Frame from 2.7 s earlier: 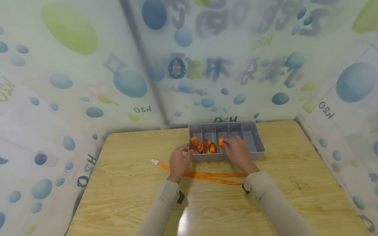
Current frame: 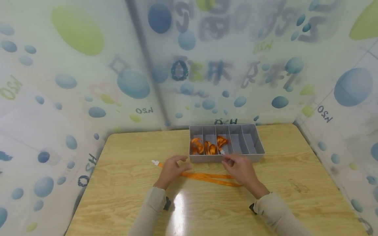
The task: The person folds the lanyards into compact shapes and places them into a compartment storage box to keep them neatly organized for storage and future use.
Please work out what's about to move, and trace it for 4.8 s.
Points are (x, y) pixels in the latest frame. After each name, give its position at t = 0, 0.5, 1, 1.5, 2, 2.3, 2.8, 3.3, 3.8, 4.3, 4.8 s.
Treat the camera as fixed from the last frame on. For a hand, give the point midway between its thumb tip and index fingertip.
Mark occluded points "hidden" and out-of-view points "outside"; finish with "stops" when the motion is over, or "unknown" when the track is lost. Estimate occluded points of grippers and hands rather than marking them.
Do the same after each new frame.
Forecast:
orange lanyard with white clip: (204, 177) (204, 177) (204, 176) (204, 177) (204, 177) (204, 178) (205, 177) (206, 173) (206, 171) (208, 165) (210, 163)
left hand: (186, 163) (189, 173) (188, 173) (188, 175) (188, 177) (188, 177) (190, 175) unknown
right hand: (219, 161) (215, 174) (216, 177) (216, 179) (216, 179) (216, 179) (214, 178) (207, 176) (206, 172) (208, 165) (211, 161)

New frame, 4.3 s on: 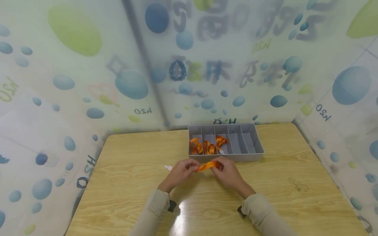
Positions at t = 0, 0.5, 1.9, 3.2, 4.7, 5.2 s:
orange lanyard with white clip: (207, 165) (209, 163) (210, 160) (211, 160) (211, 156) (209, 157)
left hand: (197, 168) (200, 168) (205, 162) (208, 170) (210, 162) (207, 159)
right hand: (207, 165) (210, 161) (207, 157) (206, 148) (205, 145) (204, 150)

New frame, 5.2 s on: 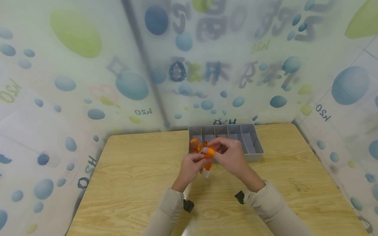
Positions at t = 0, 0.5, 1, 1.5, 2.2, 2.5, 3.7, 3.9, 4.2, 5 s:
orange lanyard with white clip: (208, 157) (206, 155) (202, 156) (202, 155) (203, 153) (203, 154) (207, 163) (208, 162) (212, 160) (215, 153)
left hand: (206, 159) (196, 148) (193, 142) (196, 140) (197, 140) (197, 140) (203, 149) (203, 151) (206, 153) (210, 155)
right hand: (203, 150) (203, 153) (204, 161) (203, 160) (206, 160) (205, 159) (203, 171) (204, 169) (206, 163) (212, 153)

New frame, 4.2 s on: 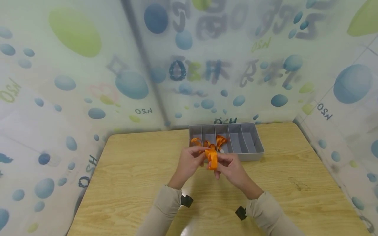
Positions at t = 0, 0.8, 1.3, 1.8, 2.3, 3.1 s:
orange lanyard with white clip: (212, 159) (216, 153) (215, 151) (219, 149) (229, 143) (236, 143)
left hand: (206, 152) (210, 155) (210, 155) (206, 153) (191, 148) (187, 150)
right hand: (206, 162) (212, 152) (213, 152) (217, 152) (227, 144) (233, 143)

